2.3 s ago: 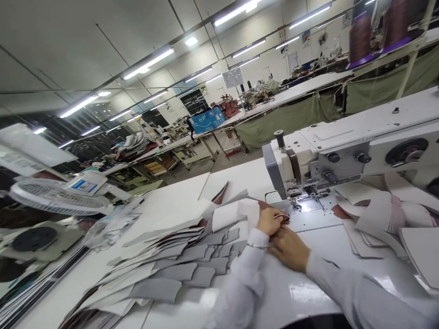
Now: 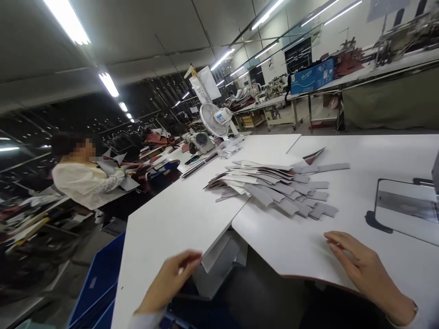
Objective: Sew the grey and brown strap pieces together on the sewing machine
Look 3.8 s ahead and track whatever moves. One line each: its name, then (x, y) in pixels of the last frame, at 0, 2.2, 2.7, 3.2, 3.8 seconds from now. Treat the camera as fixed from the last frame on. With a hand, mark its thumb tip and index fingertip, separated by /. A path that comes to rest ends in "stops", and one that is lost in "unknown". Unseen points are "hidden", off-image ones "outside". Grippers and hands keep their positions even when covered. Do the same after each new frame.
long brown strap: hidden outside outside outside (355, 205)
curved grey and brown strap piece: hidden hidden hidden (403, 221) (334, 197)

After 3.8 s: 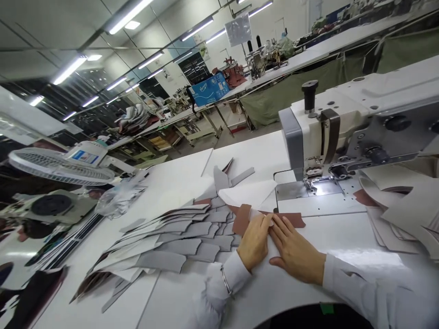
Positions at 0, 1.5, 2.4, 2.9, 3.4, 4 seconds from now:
long brown strap: (264, 217) (261, 193) (256, 188) (258, 185) stops
curved grey and brown strap piece: (246, 220) (288, 191) (283, 185) (284, 180) stops
left hand: (265, 231)/(275, 217) (301, 210)/(309, 213) (296, 202)/(307, 202) (299, 199)/(310, 198) stops

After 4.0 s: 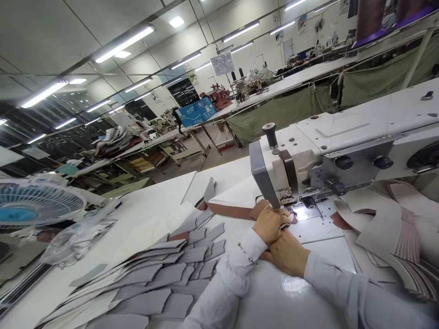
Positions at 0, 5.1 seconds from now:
curved grey and brown strap piece: (268, 207) (261, 216)
left hand: (283, 226)/(294, 225) (279, 223)/(285, 219)
right hand: (260, 255)/(269, 243) (258, 260)/(258, 255)

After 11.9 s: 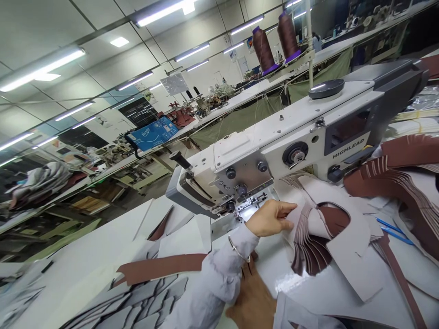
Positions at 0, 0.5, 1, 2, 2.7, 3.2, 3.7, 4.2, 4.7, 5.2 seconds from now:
long brown strap: hidden hidden (178, 266) (169, 255) (170, 253) (169, 249) (171, 246) (171, 245) stops
curved grey and brown strap piece: (295, 228) (288, 228) (246, 247) (224, 249) (224, 250) (223, 239) (225, 236) stops
left hand: (297, 231)/(300, 207) (281, 211)/(293, 208) (236, 257)/(243, 249) (220, 259)/(230, 250) (212, 257)/(228, 253) (219, 240)/(233, 236) (225, 235)/(236, 233) stops

